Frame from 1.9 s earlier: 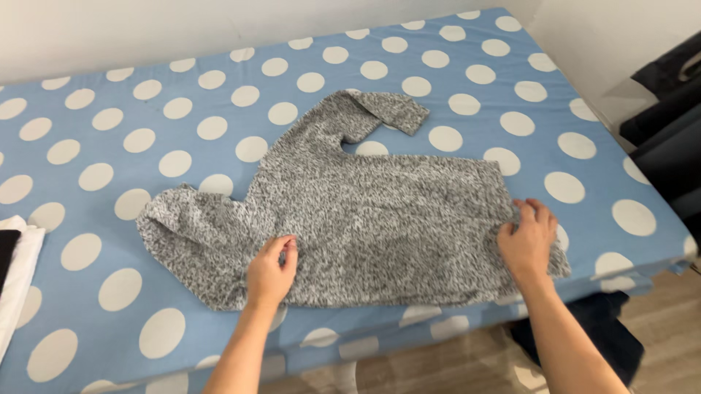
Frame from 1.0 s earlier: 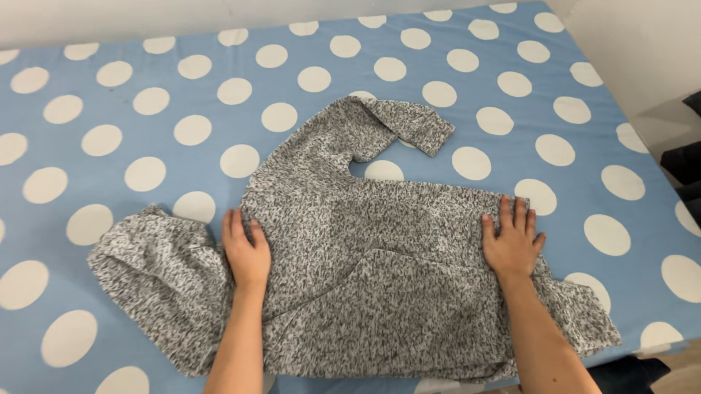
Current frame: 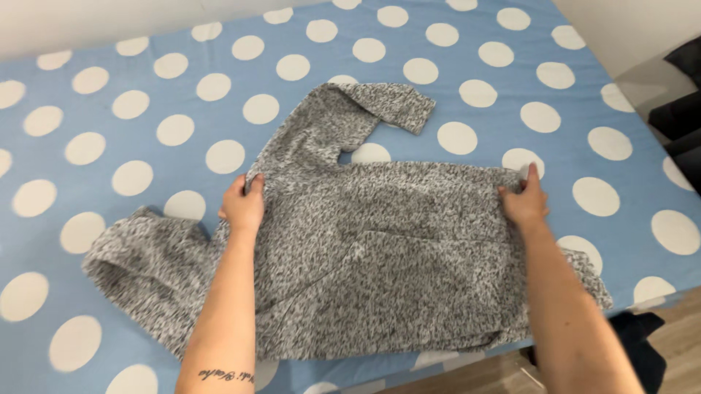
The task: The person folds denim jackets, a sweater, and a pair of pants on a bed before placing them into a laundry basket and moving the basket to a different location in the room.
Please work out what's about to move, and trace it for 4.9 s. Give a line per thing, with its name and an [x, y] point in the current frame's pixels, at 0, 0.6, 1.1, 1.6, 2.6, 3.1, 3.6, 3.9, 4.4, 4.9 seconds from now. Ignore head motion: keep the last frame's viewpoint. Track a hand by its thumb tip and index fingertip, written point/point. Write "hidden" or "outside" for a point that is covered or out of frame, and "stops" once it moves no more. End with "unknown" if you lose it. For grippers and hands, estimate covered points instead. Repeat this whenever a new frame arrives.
gray speckled hooded sweater: [356, 254] [336, 275] [337, 282] [335, 284] [349, 281] [328, 296] [326, 294] [325, 295] [325, 295] [333, 291]
left hand: [261, 177]/[255, 179] [204, 244]/[202, 228] [236, 291]/[224, 276] [227, 287]/[221, 281] [224, 297]/[220, 288] [224, 295]/[220, 285] [223, 292]/[220, 283] [224, 287]/[223, 277] [214, 279]/[211, 271] [253, 260]/[233, 250]
right hand: [500, 190]/[534, 165] [560, 230]/[551, 216] [564, 260]/[547, 246] [555, 272]/[545, 262] [328, 184]/[331, 180] [317, 251]/[308, 188] [365, 288]/[386, 234] [377, 315]/[412, 282] [440, 291]/[446, 268] [467, 317]/[511, 291]

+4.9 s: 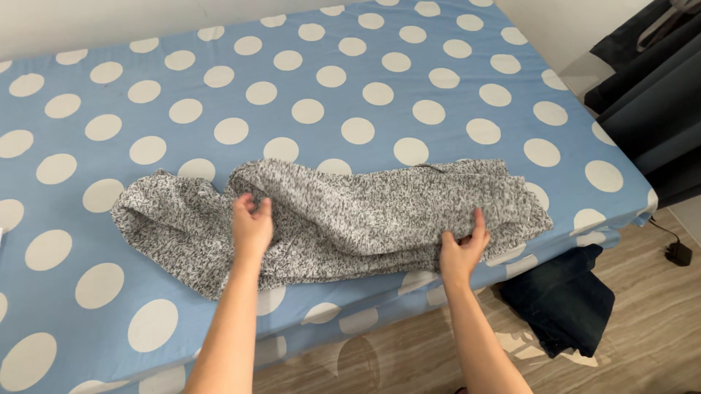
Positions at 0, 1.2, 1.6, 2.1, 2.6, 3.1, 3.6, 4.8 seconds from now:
gray speckled hooded sweater: [337, 221] [330, 228] [327, 228] [349, 224] [324, 231] [328, 230] [350, 220] [360, 215]
left hand: [268, 201]/[248, 196] [304, 210]/[283, 192] [287, 204]/[255, 186] [338, 186]/[321, 171] [390, 235]/[371, 210] [393, 233]/[375, 209] [436, 198]/[422, 177] [322, 190]/[333, 167]
right hand: [446, 234]/[478, 208] [411, 207]/[429, 182] [411, 215]/[429, 190] [410, 215]/[428, 188] [487, 201]/[514, 196] [511, 205]/[495, 208] [530, 165]/[509, 164] [423, 174]/[425, 165]

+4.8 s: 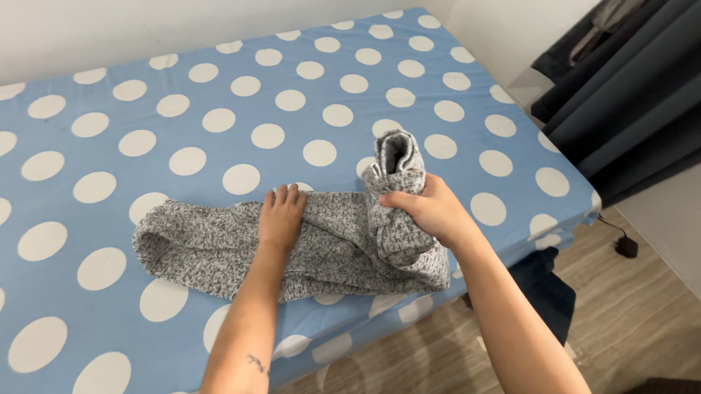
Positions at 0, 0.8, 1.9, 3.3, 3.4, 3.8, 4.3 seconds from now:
gray speckled hooded sweater: [329, 241] [299, 227] [302, 239] [294, 244] [294, 244] [297, 245] [331, 227]
left hand: [291, 216]/[301, 192] [263, 226]/[268, 210] [270, 225]/[266, 215] [180, 257]/[147, 255] [170, 267]/[120, 281] [152, 242]/[160, 236] [297, 196]/[304, 196]
right hand: [383, 198]/[386, 189] [279, 240]/[298, 219] [358, 210]/[376, 189] [310, 244]/[317, 206] [309, 245]/[316, 206] [311, 246]/[318, 208] [329, 235]/[334, 206]

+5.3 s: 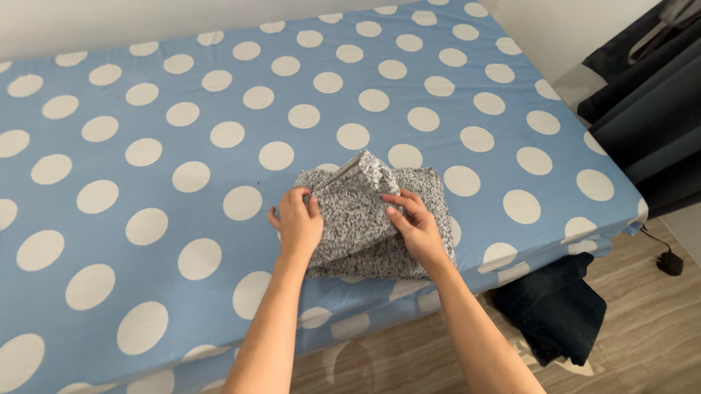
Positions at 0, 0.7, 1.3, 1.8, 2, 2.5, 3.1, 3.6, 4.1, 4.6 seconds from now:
gray speckled hooded sweater: [367, 221] [372, 223] [370, 224] [375, 219] [374, 209] [381, 150] outside hidden hidden hidden
left hand: [313, 199]/[307, 189] [297, 193]/[292, 187] [388, 226]/[386, 198] [378, 214]/[367, 185] [371, 202]/[359, 174] [356, 140]/[342, 119] outside unknown
right hand: [388, 210]/[384, 196] [369, 233]/[388, 202] [420, 215]/[435, 194] [431, 204]/[416, 210] [422, 193]/[412, 190] [416, 145]/[415, 113] unknown

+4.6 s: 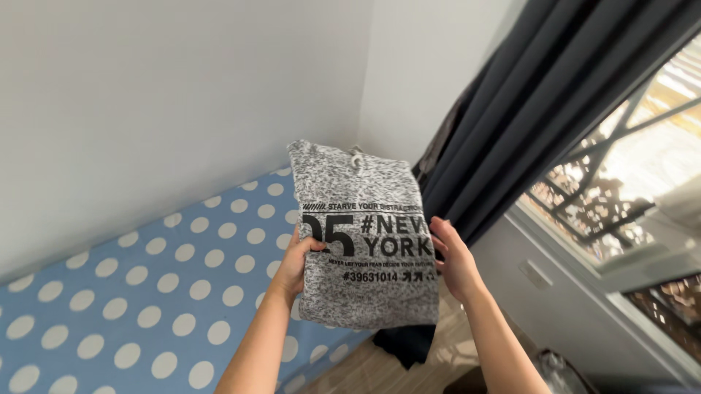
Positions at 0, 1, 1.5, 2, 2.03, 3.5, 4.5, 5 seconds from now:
gray speckled hooded sweater: [365, 238] [438, 366] outside outside outside outside outside outside
left hand: [319, 246]/[315, 211] [389, 328]/[411, 306] outside outside outside outside outside outside
right hand: [446, 222]/[433, 219] outside/[516, 373] outside outside outside outside outside outside

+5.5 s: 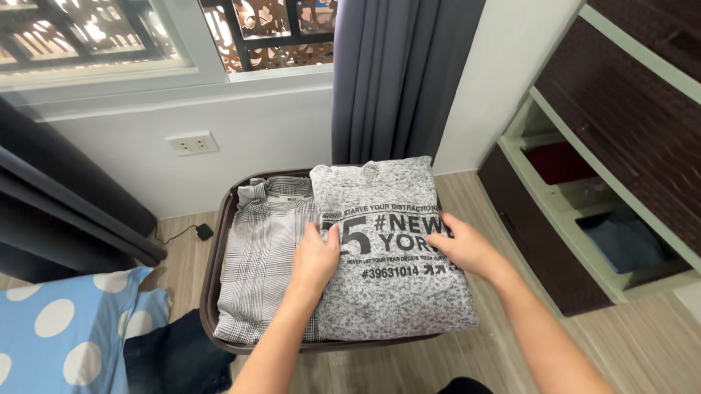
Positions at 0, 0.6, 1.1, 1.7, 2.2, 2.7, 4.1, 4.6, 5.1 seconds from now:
gray speckled hooded sweater: [389, 250] [382, 242] [378, 244] [386, 251] [384, 245] [380, 251] [367, 239] [376, 243] [372, 243]
left hand: [335, 226]/[316, 226] [361, 329]/[375, 228] [369, 329]/[376, 232] [380, 192]/[368, 176] [372, 187]/[359, 167] [375, 192]/[359, 174] [377, 254]/[351, 223] [387, 262]/[365, 226] [386, 265]/[362, 227]
right hand: [426, 236]/[425, 213] [419, 317]/[415, 233] [412, 315]/[411, 235] [406, 193]/[417, 171] [386, 183]/[403, 161] [386, 192]/[401, 178] [429, 306]/[421, 282] [427, 313]/[420, 295] [421, 311]/[414, 294]

